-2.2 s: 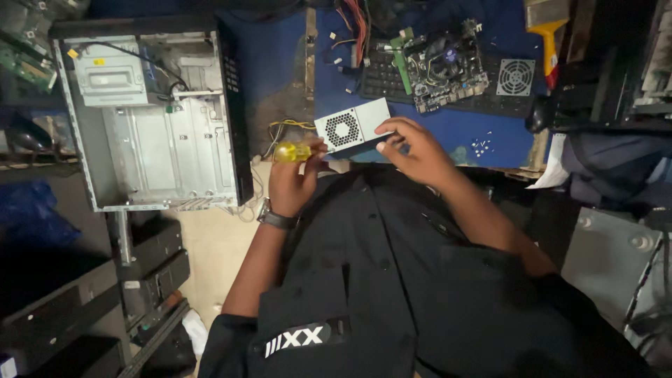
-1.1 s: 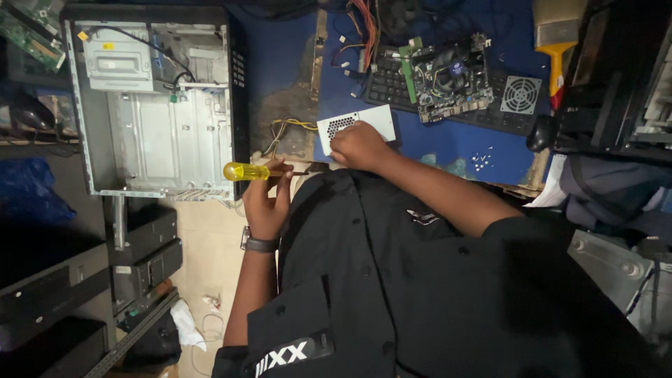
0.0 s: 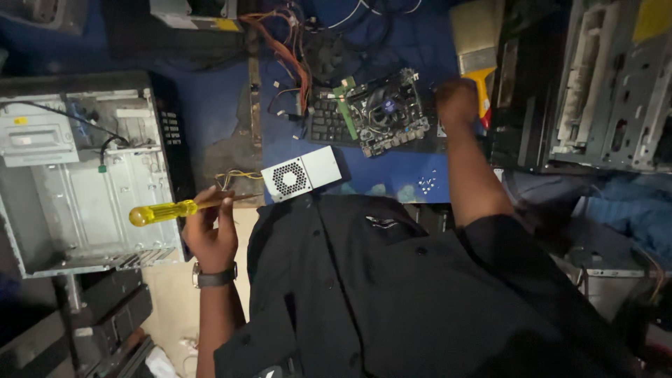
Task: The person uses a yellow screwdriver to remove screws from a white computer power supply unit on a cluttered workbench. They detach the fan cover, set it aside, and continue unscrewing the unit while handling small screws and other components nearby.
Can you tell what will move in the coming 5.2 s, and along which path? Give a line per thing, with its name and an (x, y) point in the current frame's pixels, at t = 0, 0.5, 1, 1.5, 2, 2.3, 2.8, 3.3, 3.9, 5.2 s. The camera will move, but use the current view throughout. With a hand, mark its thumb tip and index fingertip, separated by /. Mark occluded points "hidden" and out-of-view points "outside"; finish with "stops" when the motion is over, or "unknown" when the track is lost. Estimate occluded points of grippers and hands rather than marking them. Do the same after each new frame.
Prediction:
yellow screwdriver: (181, 209) (181, 206) (218, 190) (206, 182) (210, 175) (202, 178) (155, 181) (169, 172) (174, 171) (129, 192)
left hand: (228, 200)/(215, 188) (227, 199)/(215, 187) (229, 193)/(223, 178) (219, 186)/(217, 171) (228, 178)/(229, 169) (229, 177)/(223, 169) (204, 167)/(193, 156) (219, 162)/(207, 150) (223, 162)/(214, 151) (189, 188)/(175, 175)
right hand: (441, 88)/(442, 86) (448, 82)/(447, 79) (202, 224)/(170, 184) (180, 207)/(153, 173) (203, 203)/(189, 151) (342, 137)/(344, 126) (454, 89)/(453, 84) (432, 65)/(425, 62) (427, 72)/(423, 68) (329, 168)/(323, 166)

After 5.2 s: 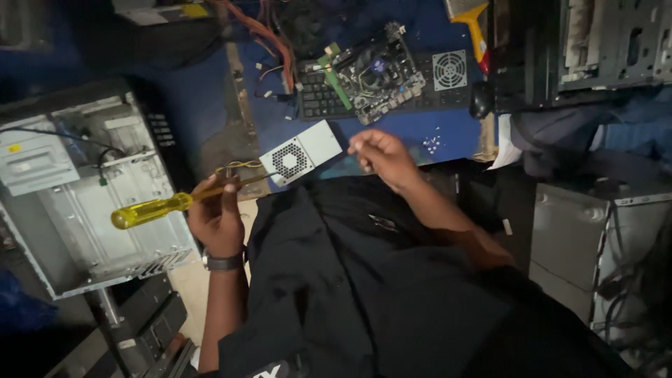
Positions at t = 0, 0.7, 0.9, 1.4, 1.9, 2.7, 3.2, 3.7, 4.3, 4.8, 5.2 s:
yellow screwdriver: (178, 202) (175, 201) (191, 197) (231, 193) (263, 203) (329, 193) (319, 192) (315, 190) (309, 186) (310, 182) (309, 180)
left hand: (231, 188)/(216, 178) (231, 194)/(218, 183) (243, 192)/(232, 181) (279, 194)/(270, 181) (305, 200)/(299, 187) (356, 197)/(356, 191) (347, 197)/(346, 190) (344, 194)/(345, 189) (340, 193)/(339, 183) (341, 189)/(339, 178) (339, 188)/(337, 176)
right hand: (359, 143)/(352, 143) (382, 168)/(381, 163) (423, 167)/(421, 166) (468, 155)/(472, 147) (463, 143)/(463, 137) (456, 149)/(457, 144) (452, 150)/(454, 147) (450, 146)/(453, 146) (459, 148)/(459, 144) (453, 146)/(453, 147) (449, 148)/(454, 146)

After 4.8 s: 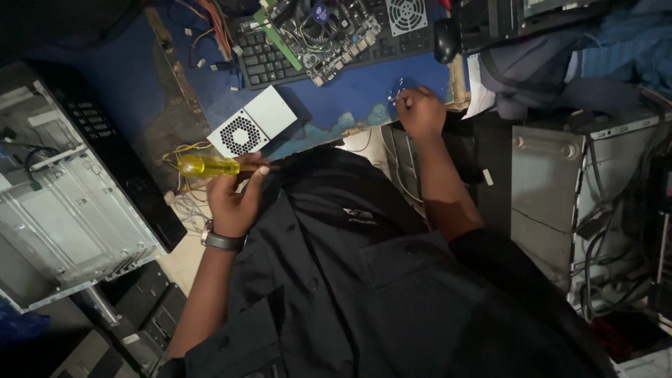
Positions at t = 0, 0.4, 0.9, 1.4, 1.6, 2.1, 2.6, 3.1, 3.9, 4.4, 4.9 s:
yellow screwdriver: (225, 167) (224, 164) (197, 150) (180, 135) (181, 132) (182, 131) (173, 140) (156, 163) (149, 159) (142, 157) (157, 156)
left hand: (263, 169)/(258, 157) (262, 168)/(257, 155) (243, 147)/(234, 133) (228, 125)/(218, 112) (229, 123)/(221, 111) (230, 124)/(221, 111) (224, 133)/(214, 118) (201, 154)/(190, 142) (165, 163)/(160, 149) (162, 162)/(158, 153) (193, 157)/(174, 134)
right hand: (402, 99)/(402, 100) (400, 102)/(404, 99) (398, 5)/(400, 1) outside outside outside (376, 77)/(373, 81) (245, 147)/(250, 131) (119, 190)/(86, 163) (113, 189)/(78, 164) (85, 189)/(88, 181)

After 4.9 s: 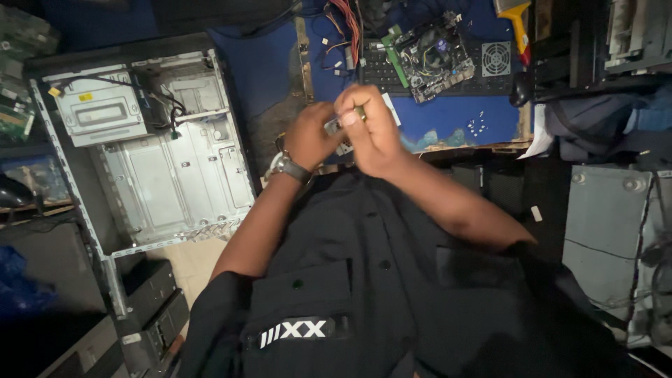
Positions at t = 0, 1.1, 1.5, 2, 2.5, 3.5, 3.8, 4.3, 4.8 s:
yellow screwdriver: (353, 116) (348, 113) (354, 118) (360, 115) (361, 107) (354, 104) (370, 114) (355, 103) (349, 100)
left hand: (345, 133)/(338, 110) (344, 126)/(338, 109) (344, 129)/(343, 118) (337, 122)/(335, 114) (343, 120)/(338, 108) (345, 119)/(351, 100) (350, 120)/(345, 109) (345, 114)/(341, 111) (339, 115)/(341, 99)
right hand: (344, 113)/(342, 109) (362, 113)/(337, 115) (332, 134)/(345, 105) (372, 131)/(362, 101) (396, 85)/(355, 111) (359, 107)/(349, 79) (349, 130)/(361, 118) (329, 107)/(348, 89) (351, 113)/(344, 71)

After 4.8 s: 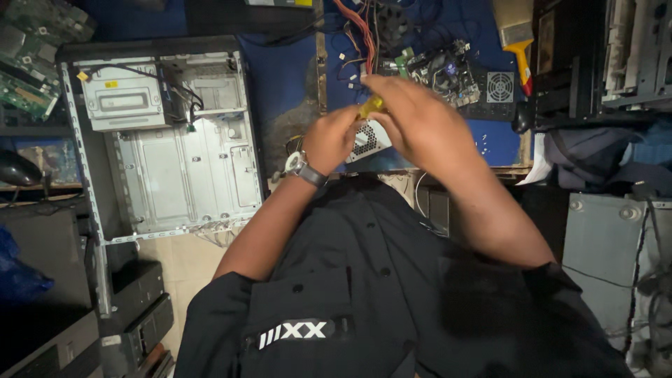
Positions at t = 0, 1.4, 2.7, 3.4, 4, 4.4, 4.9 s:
yellow screwdriver: (371, 106) (376, 101) (373, 126) (374, 130) (344, 145) (312, 154) (283, 153)
left hand: (357, 122)/(361, 107) (369, 122)/(360, 113) (361, 130)/(355, 119) (357, 140)/(358, 124) (353, 144)/(347, 133) (343, 145)/(332, 140) (321, 145)/(311, 141)
right hand: (373, 116)/(372, 75) (369, 114)/(383, 64) (372, 147)/(369, 100) (363, 142)/(365, 104) (362, 135)/(358, 123) (345, 147)/(342, 129) (361, 136)/(361, 131)

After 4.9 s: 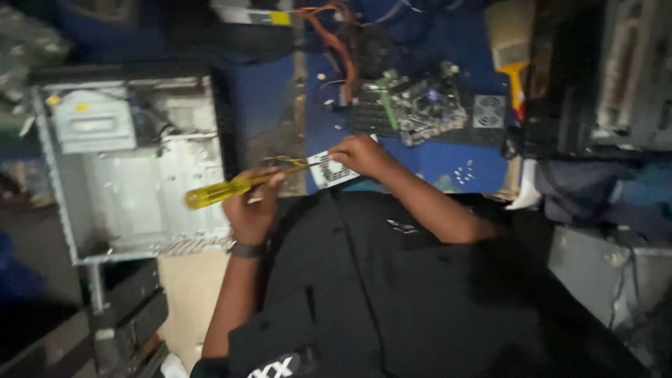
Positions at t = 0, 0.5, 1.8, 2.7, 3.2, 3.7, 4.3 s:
yellow screwdriver: (237, 186) (217, 185) (230, 163) (247, 182) (296, 154) (328, 131) (319, 137)
white honeycomb fan cover: (333, 168) (333, 168) (333, 168) (342, 163) (419, 161) (425, 173) (425, 173)
left hand: (278, 177)/(268, 173) (268, 172)/(251, 169) (273, 153)/(261, 151) (259, 200)/(263, 190) (292, 183)/(288, 172) (327, 181)/(312, 144) (309, 172)/(305, 138)
right hand: (330, 159)/(330, 154) (496, 88)/(498, 84) (503, 119)/(501, 115) (351, 185)/(346, 141) (401, 181)/(433, 151) (395, 188)/(428, 154) outside/(439, 352)

